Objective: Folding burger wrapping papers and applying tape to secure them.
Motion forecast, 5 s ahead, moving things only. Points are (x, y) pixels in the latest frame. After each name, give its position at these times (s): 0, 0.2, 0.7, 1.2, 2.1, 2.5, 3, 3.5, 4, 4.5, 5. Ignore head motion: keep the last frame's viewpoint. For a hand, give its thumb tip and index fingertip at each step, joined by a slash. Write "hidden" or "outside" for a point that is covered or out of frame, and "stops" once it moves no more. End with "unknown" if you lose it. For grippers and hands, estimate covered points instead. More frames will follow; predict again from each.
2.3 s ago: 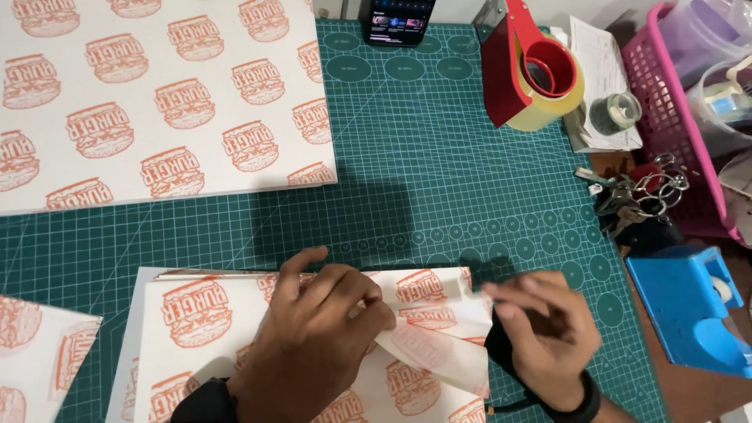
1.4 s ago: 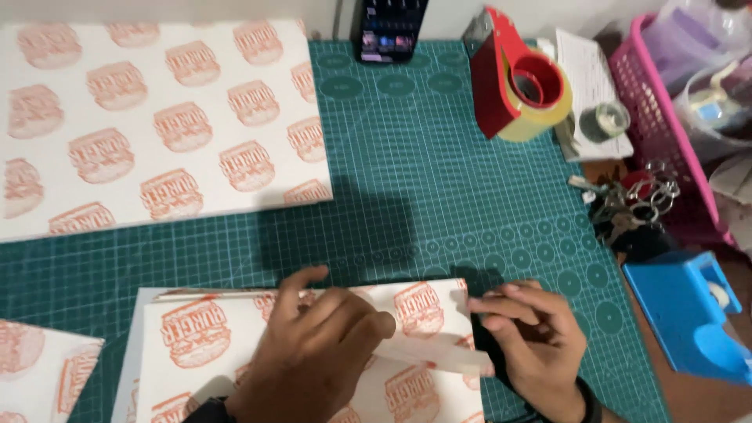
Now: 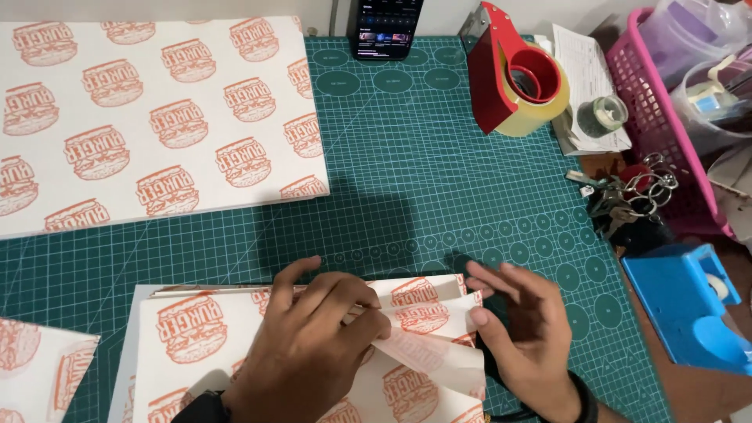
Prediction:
left hand: (371, 321)/(377, 333) (371, 322)/(377, 334) (367, 316)/(376, 335) (369, 315)/(378, 336) (369, 330)/(379, 336) (357, 316)/(377, 332) (362, 327)/(370, 332) (363, 331)/(373, 334) (354, 322)/(388, 325) (358, 324)/(379, 332) (361, 325)/(385, 324)
right hand: (475, 316)/(501, 271) (473, 316)/(510, 278) (469, 327)/(508, 286) (472, 341)/(513, 300) (462, 321)/(509, 282) (478, 306)/(506, 267) (459, 308)/(487, 270) (472, 319)/(523, 269) (471, 306)/(498, 272) (456, 309)/(483, 277) (471, 306)/(493, 273)

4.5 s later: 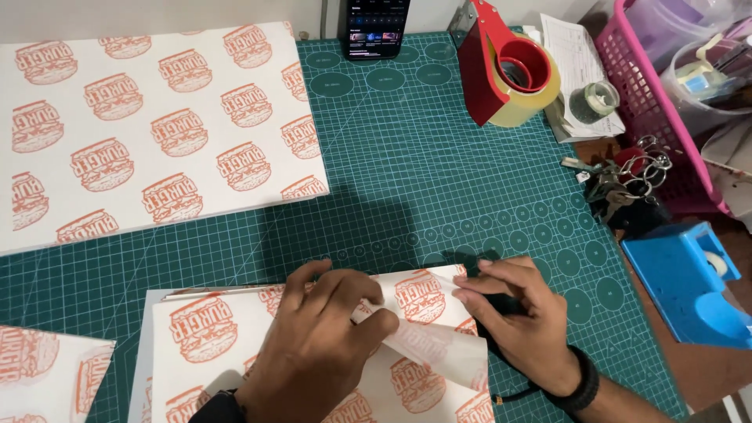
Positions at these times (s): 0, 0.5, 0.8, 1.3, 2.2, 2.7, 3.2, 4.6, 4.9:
left hand: (363, 318)/(384, 325) (366, 319)/(389, 316) (364, 321)/(376, 331) (365, 317)/(378, 329) (367, 309)/(394, 319) (379, 316)/(386, 323) (373, 312)/(385, 324) (367, 317)/(386, 330) (373, 314)/(386, 326)
right hand: (459, 299)/(482, 267) (473, 296)/(492, 263) (462, 296)/(480, 265) (474, 314)/(514, 273) (482, 305)/(499, 273) (457, 307)/(488, 270) (471, 312)/(509, 265) (458, 304)/(483, 261) (470, 327)/(511, 292)

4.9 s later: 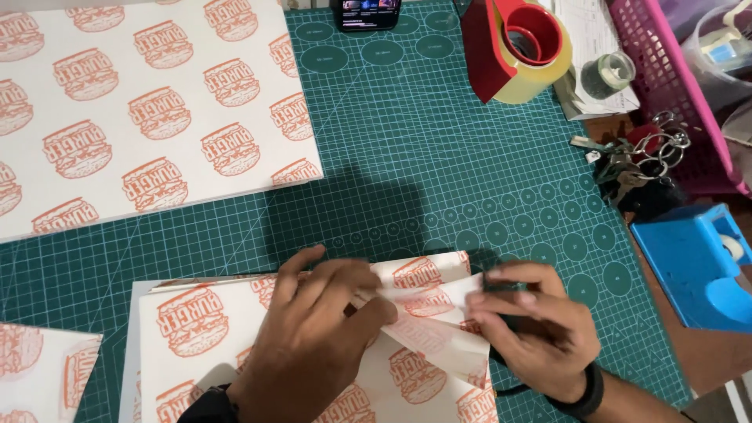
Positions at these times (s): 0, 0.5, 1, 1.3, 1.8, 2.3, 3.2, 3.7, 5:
right hand: (472, 317)/(518, 281) (473, 305)/(510, 255) (486, 289)/(507, 251) (459, 292)/(479, 249) (477, 302)/(515, 253) (480, 317)/(523, 263) (461, 294)/(478, 256) (476, 304)/(504, 265) (473, 336)/(522, 307)

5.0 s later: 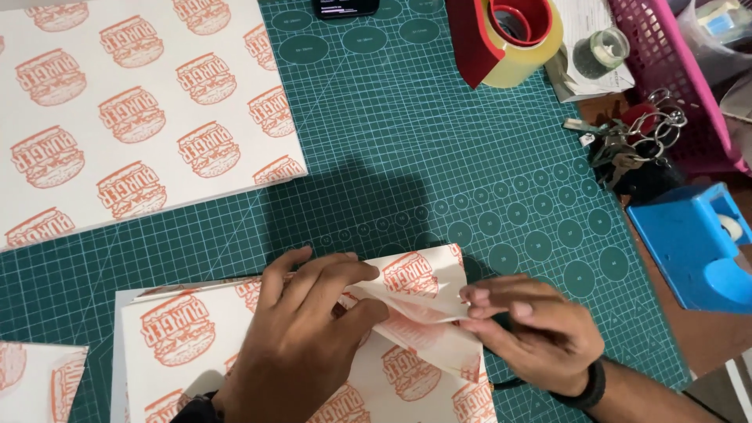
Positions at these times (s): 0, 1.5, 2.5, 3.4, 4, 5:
left hand: (361, 300)/(376, 317) (357, 301)/(379, 316) (355, 311)/(392, 288) (362, 314)/(373, 314) (358, 306)/(369, 314) (369, 310)/(376, 316)
right hand: (466, 331)/(513, 301) (447, 290)/(471, 250) (506, 282)/(513, 259) (469, 301)/(509, 259) (486, 311)/(520, 272) (466, 305)/(512, 256)

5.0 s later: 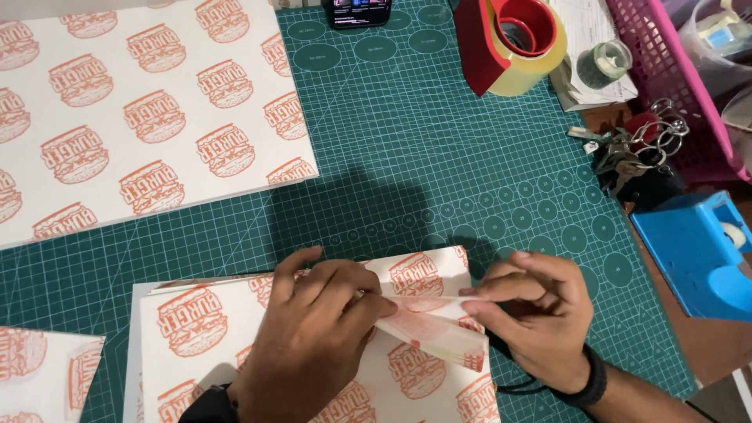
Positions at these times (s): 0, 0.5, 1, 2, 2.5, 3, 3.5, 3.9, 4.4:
left hand: (377, 306)/(384, 312) (362, 300)/(399, 304) (380, 309)/(386, 316) (374, 304)/(386, 312) (376, 306)/(391, 307) (375, 307)/(384, 313) (375, 305)/(384, 313) (352, 303)/(376, 313) (372, 307)/(385, 314)
right hand: (471, 304)/(516, 255) (471, 281)/(493, 238) (467, 309)/(511, 272) (470, 307)/(513, 257) (468, 287)/(493, 239) (468, 313)/(508, 278) (471, 306)/(511, 250) (490, 316)/(511, 281) (460, 311)/(496, 281)

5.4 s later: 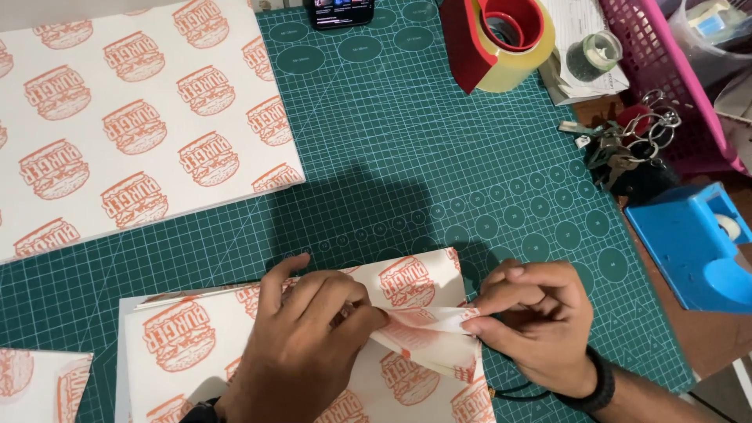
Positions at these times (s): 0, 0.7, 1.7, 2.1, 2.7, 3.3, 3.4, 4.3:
left hand: (358, 303)/(373, 323) (359, 309)/(374, 319) (355, 305)/(372, 321) (358, 307)/(372, 329) (362, 311)/(379, 323) (368, 309)/(378, 327) (363, 310)/(381, 323) (377, 309)/(383, 328)
right hand: (471, 326)/(511, 279) (456, 315)/(490, 283) (472, 313)/(504, 262) (446, 291)/(470, 242) (460, 299)/(476, 244) (486, 331)/(492, 263) (485, 329)/(497, 266) (492, 312)/(526, 274)

